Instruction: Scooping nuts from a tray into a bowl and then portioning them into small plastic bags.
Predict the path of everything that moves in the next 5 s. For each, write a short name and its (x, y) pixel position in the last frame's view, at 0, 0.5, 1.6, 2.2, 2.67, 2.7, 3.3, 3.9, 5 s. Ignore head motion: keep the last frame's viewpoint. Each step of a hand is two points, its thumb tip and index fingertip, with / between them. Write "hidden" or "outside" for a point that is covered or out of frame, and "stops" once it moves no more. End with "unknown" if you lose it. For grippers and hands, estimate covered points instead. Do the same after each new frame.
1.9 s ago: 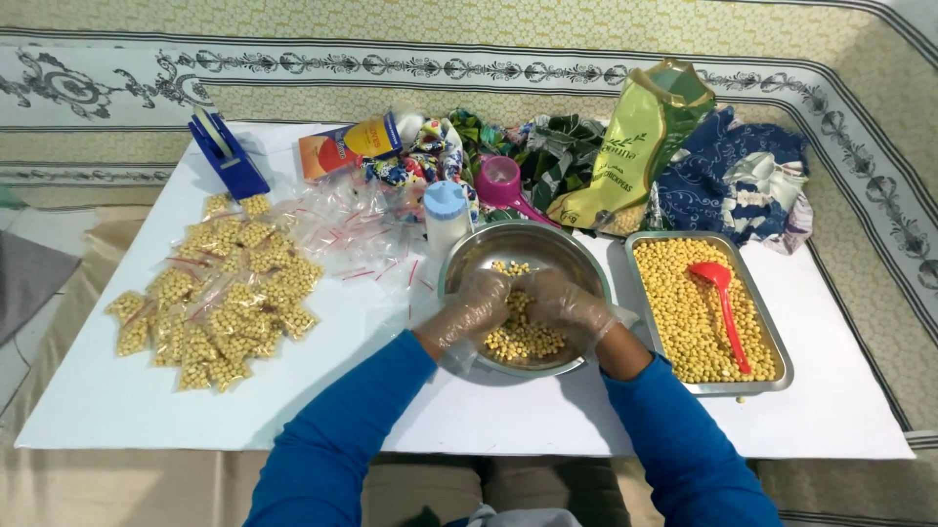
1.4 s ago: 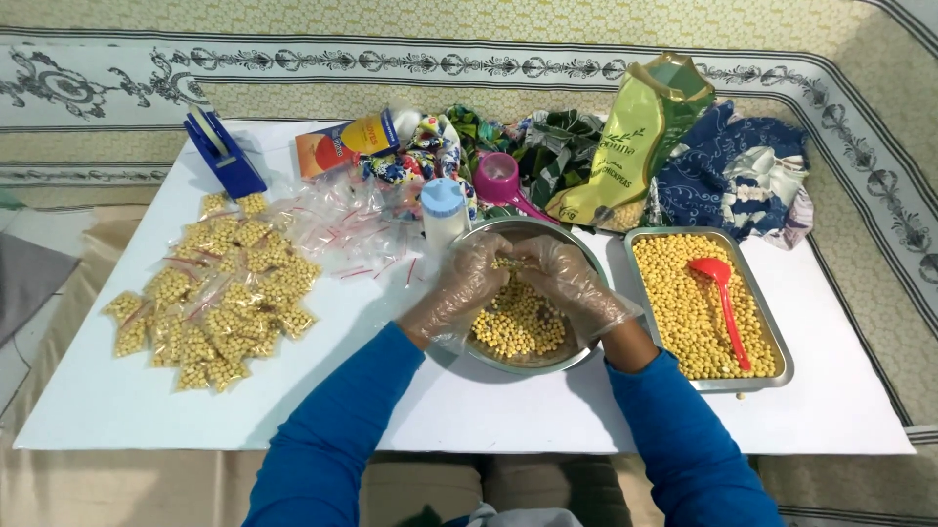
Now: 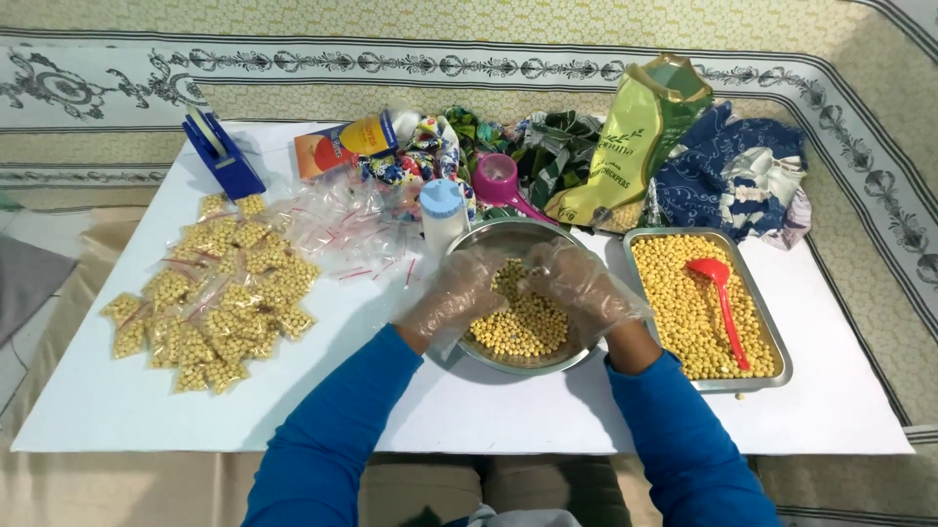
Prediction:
left hand: (513, 272)/(506, 253) (503, 306)/(507, 300) (508, 340)/(510, 295) (502, 273)/(509, 263) (497, 347)/(489, 316) (498, 343)/(490, 320) (499, 292)/(508, 285) (508, 339)/(512, 279) (511, 282)/(514, 247)
right hand: (529, 286)/(529, 266) (521, 338)/(502, 300) (510, 342)/(497, 290) (519, 271)/(516, 262) (526, 372)/(517, 291) (526, 376)/(509, 285) (515, 296)/(510, 289) (510, 334)/(500, 263) (517, 281)/(518, 260)

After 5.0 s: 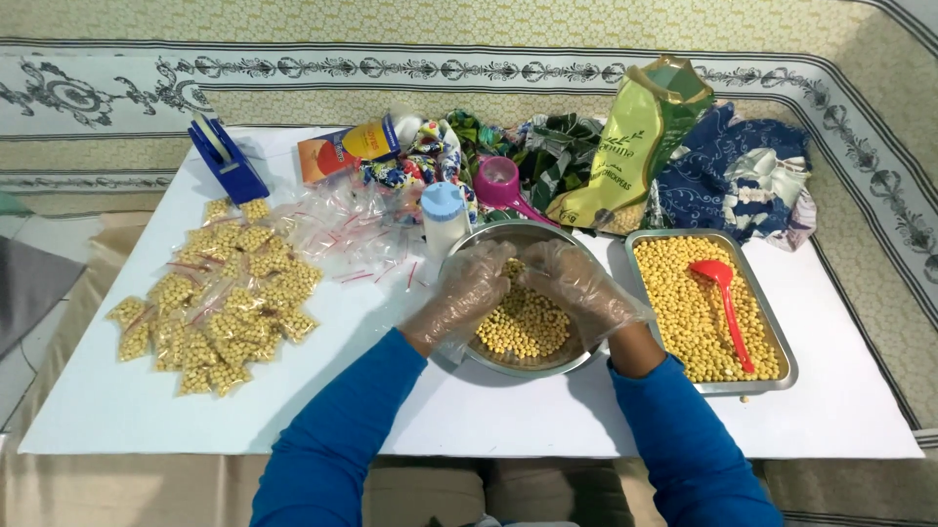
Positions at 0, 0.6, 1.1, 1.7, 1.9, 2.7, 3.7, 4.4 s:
left hand: (513, 282)/(516, 247) (516, 299)/(504, 289) (506, 263)/(516, 253) (513, 333)/(508, 289) (513, 317)/(518, 292) (504, 333)/(501, 289) (531, 275)/(524, 271) (516, 329)/(526, 293)
right hand: (518, 282)/(519, 260) (527, 322)/(514, 315) (512, 259)/(512, 263) (520, 361)/(508, 274) (519, 333)/(520, 298) (566, 352)/(544, 283) (514, 258)/(527, 269) (524, 343)/(505, 300)

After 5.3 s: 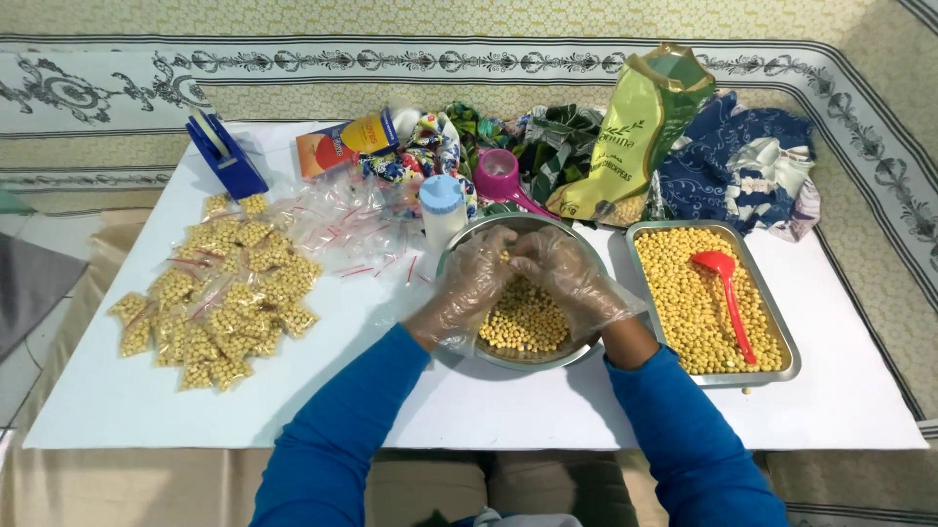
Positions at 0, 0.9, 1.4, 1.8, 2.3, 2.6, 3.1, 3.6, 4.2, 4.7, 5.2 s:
small clear zip bag: (387, 302) (387, 302) (387, 302) (387, 302) (387, 302) (387, 302) (380, 306) (393, 293) (453, 256) (512, 259) (511, 262)
left hand: (521, 264)/(516, 238) (513, 270)/(513, 263) (514, 253)/(506, 251) (489, 257)/(494, 244) (355, 271)/(355, 255) (390, 321)/(382, 283) (379, 291)/(382, 294) (395, 300)/(391, 297) (451, 261)/(436, 264) (510, 257)/(501, 260) (503, 255)/(495, 265)
right hand: (507, 271)/(517, 260) (511, 274)/(513, 248) (542, 258)/(513, 244) (525, 270)/(517, 260) (489, 250)/(484, 245) (400, 286)/(399, 278) (399, 287)/(401, 289) (403, 277)/(397, 268) (470, 251)/(467, 255) (522, 256)/(518, 261) (521, 268)/(517, 265)

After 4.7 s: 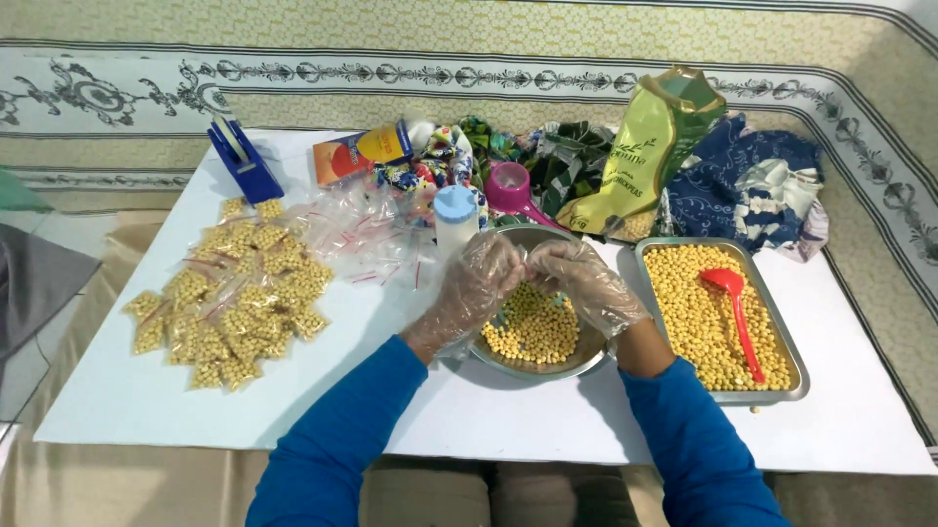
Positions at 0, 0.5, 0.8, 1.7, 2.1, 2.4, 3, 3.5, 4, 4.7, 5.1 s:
left hand: (524, 263)/(514, 266) (519, 261)/(510, 271) (522, 265)/(511, 267) (519, 268)/(515, 266) (517, 271)/(518, 269) (518, 266)/(516, 269) (515, 265)/(505, 277) (536, 298)/(533, 254) (536, 289)/(527, 260) (527, 280)/(518, 234) (523, 278)/(516, 226)
right hand: (535, 263)/(530, 268) (533, 275)/(529, 272) (529, 273)/(532, 262) (526, 274)/(527, 264) (527, 271)/(523, 266) (532, 261)/(529, 261) (528, 273)/(520, 266) (525, 279)/(523, 268) (519, 278)/(525, 266) (515, 296)/(515, 261) (527, 319)/(531, 285)

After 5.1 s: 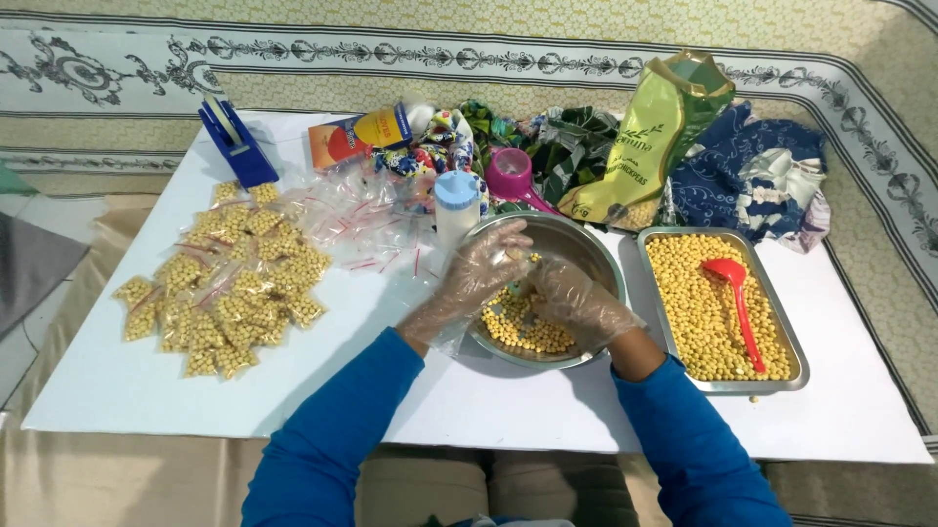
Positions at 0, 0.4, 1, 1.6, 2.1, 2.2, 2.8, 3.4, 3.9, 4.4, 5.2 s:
left hand: (524, 271)/(518, 218) (526, 278)/(516, 218) (529, 283)/(510, 206) (531, 289)/(516, 210) (533, 276)/(507, 208) (530, 271)/(505, 207) (539, 291)/(533, 255) (532, 270)/(523, 239) (533, 277)/(525, 240) (537, 279)/(528, 242) (543, 277)/(537, 240)
right hand: (528, 312)/(532, 278) (540, 293)/(532, 278) (528, 270)/(521, 260) (541, 260)/(520, 234) (526, 277)/(527, 256) (527, 275)/(524, 264) (533, 274)/(528, 274) (543, 274)/(541, 251) (535, 333)/(526, 308) (551, 279)/(542, 273) (536, 253)/(524, 242)

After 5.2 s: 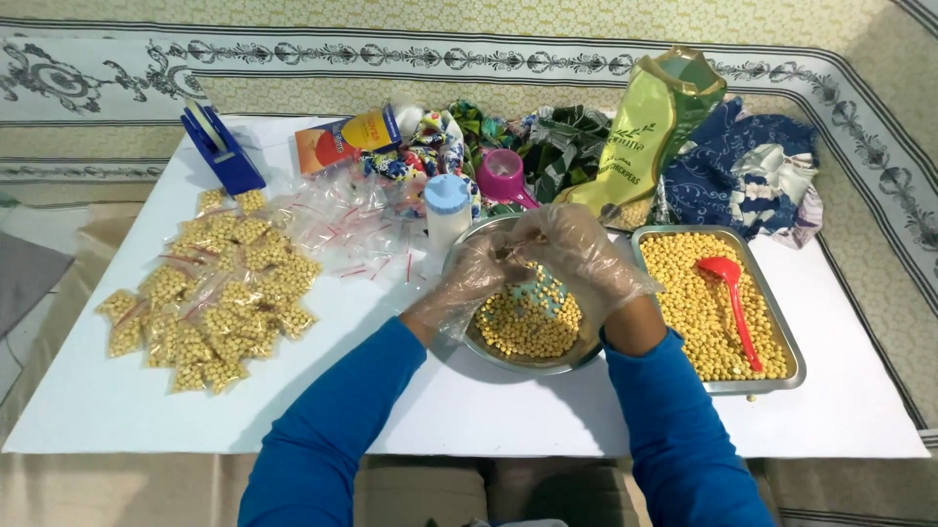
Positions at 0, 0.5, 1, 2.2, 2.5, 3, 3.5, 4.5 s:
small clear zip bag: (514, 261) (510, 263) (484, 243) (500, 253) (502, 255) (503, 257) (508, 260) (503, 248)
left hand: (532, 279)/(525, 241) (530, 268)/(522, 234) (509, 232)/(492, 207) (525, 259)/(516, 221) (523, 270)/(512, 235) (529, 272)/(514, 235) (530, 273)/(518, 239) (518, 250)/(509, 228)
right hand: (524, 255)/(511, 244) (524, 242)/(498, 237) (511, 277)/(505, 255) (520, 254)/(511, 245) (520, 252)/(505, 244) (523, 244)/(503, 234) (529, 252)/(516, 249) (513, 237)/(502, 223)

